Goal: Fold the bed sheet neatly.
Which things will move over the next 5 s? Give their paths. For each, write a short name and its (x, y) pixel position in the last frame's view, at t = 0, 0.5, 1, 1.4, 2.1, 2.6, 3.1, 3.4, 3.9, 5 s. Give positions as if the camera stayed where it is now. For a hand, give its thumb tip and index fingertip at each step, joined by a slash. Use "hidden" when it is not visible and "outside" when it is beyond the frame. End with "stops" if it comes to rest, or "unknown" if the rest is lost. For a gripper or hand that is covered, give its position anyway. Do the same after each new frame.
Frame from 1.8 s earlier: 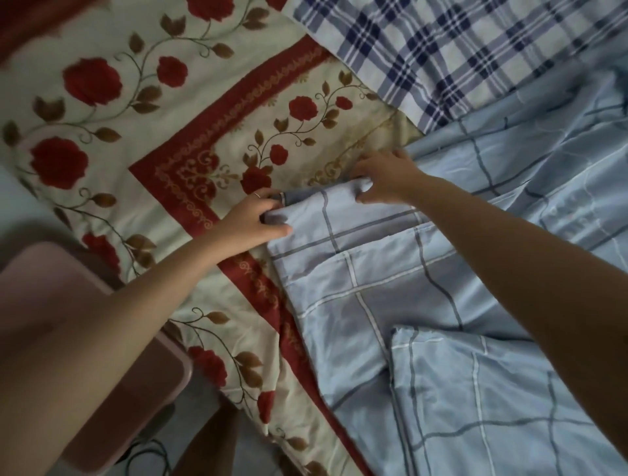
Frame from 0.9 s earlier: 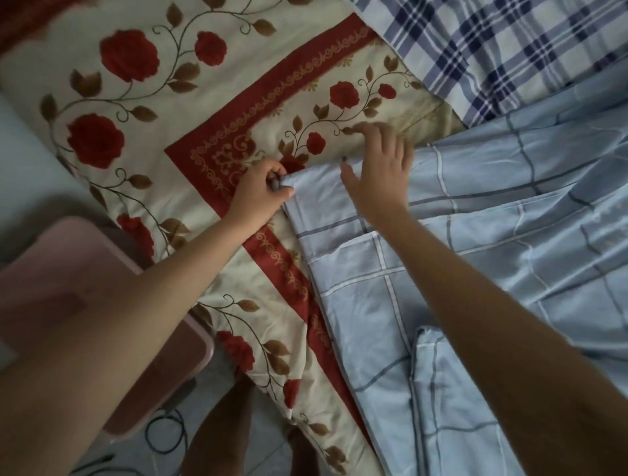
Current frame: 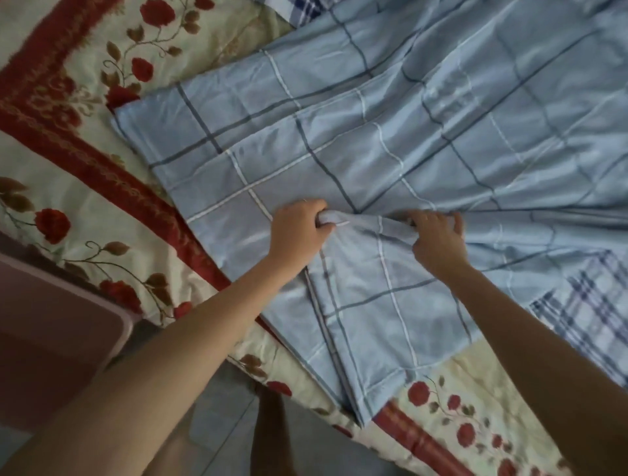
light blue checked bed sheet: (422, 167) (461, 162) (455, 157) (434, 129) (430, 106) (453, 96) (449, 127) (448, 137) (448, 137) (441, 175)
left hand: (329, 225)/(320, 223) (292, 205)/(291, 202) (321, 58)/(306, 51) (308, 58)/(297, 49) (315, 30)/(323, 8) (364, 15)/outside (362, 19)/outside (361, 19)/outside (364, 20)/outside (339, 235)/(335, 208)
right hand: (426, 243)/(410, 216) (424, 224)/(415, 212) (431, 62)/(422, 43) (418, 11)/outside outside outside outside outside (463, 4)/outside (414, 253)/(415, 214)

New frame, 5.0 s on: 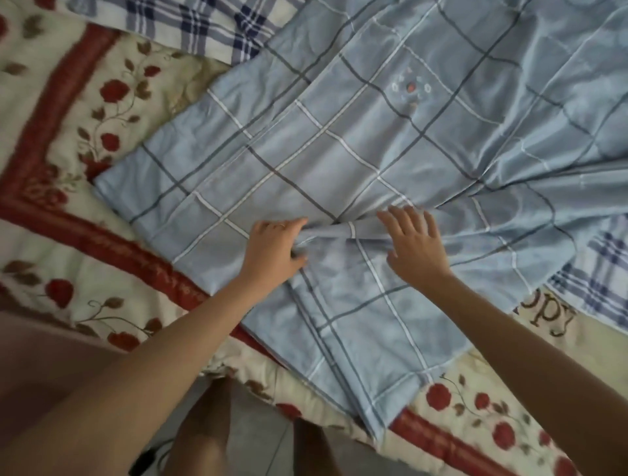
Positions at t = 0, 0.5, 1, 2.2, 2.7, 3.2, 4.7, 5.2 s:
light blue checked bed sheet: (412, 167) (418, 172) (310, 169) (311, 168) (334, 174) hidden outside outside
left hand: (308, 252)/(300, 227) (261, 230)/(252, 233) (120, 189)/(115, 194) (103, 189)/(98, 192) (129, 190)/(123, 196) unknown
right hand: (394, 253)/(386, 214) (495, 126)/(483, 115) (253, 76)/(257, 70) (292, 371)/(290, 366) (309, 350)/(313, 348) unknown

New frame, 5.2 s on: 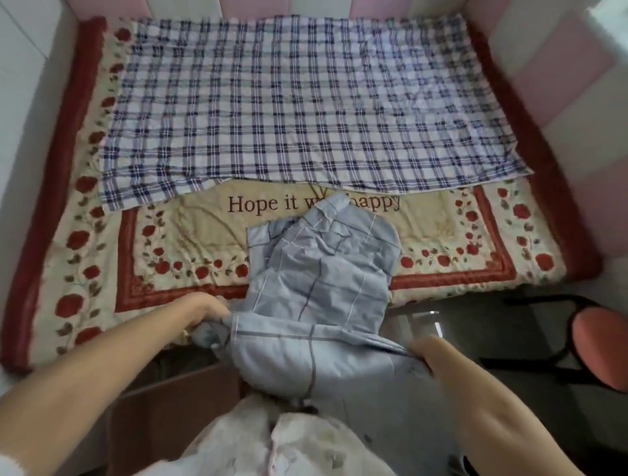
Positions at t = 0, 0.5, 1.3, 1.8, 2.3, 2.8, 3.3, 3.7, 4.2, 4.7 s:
light blue checked bed sheet: (319, 299) outside (339, 77) (311, 170) (304, 203) (299, 203) (300, 204) (303, 211) (303, 210) (298, 207)

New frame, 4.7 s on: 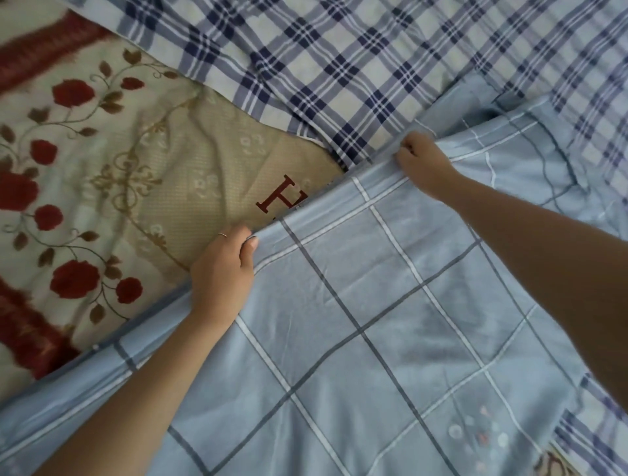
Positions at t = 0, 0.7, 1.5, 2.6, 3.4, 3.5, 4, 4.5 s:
light blue checked bed sheet: (373, 329) (406, 290) (428, 276) (419, 274) (419, 274) (419, 274) (420, 275) (447, 271)
left hand: (247, 236)/(244, 251) (351, 163)/(305, 118) (386, 151)/(320, 94) (385, 149)/(318, 89) (472, 275)/(425, 191) (474, 279)/(429, 191) (478, 276)/(434, 189) (477, 277)/(439, 190)
right hand: (402, 149)/(400, 157) (469, 138)/(461, 116) (530, 121)/(512, 93) (476, 100)/(483, 78) (573, 275)/(616, 275) (586, 258)/outside outside outside

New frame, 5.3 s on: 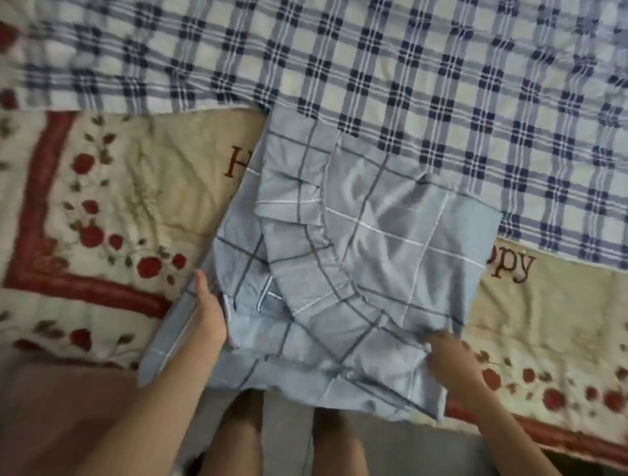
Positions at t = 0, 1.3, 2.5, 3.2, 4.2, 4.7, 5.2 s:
light blue checked bed sheet: (343, 275) (336, 259) (334, 267) (340, 263) (328, 302) outside hidden
left hand: (213, 261)/(233, 267) (236, 297)/(217, 289) (221, 330)/(200, 304) (255, 315)/(258, 305) (246, 289)/(242, 296) unknown
right hand: (428, 353)/(413, 326) (271, 328)/(268, 321) (393, 402)/(387, 381) (405, 401)/(407, 392) (428, 430)/(416, 430) unknown

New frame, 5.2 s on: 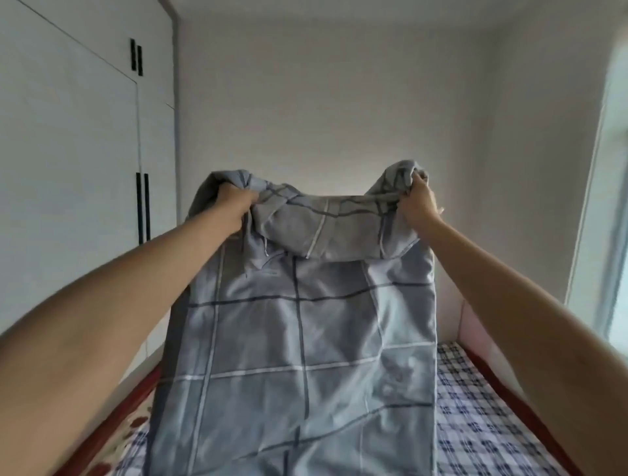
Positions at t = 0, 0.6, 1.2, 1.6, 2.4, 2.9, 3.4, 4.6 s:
light blue checked bed sheet: (304, 339) (294, 401) outside outside (325, 308) outside outside outside
left hand: (256, 188)/(247, 184) (248, 255)/(243, 252) unknown
right hand: (409, 198)/(400, 175) (423, 262)/(422, 251) outside (377, 452)/(369, 451) (388, 283)/(392, 280) outside outside outside

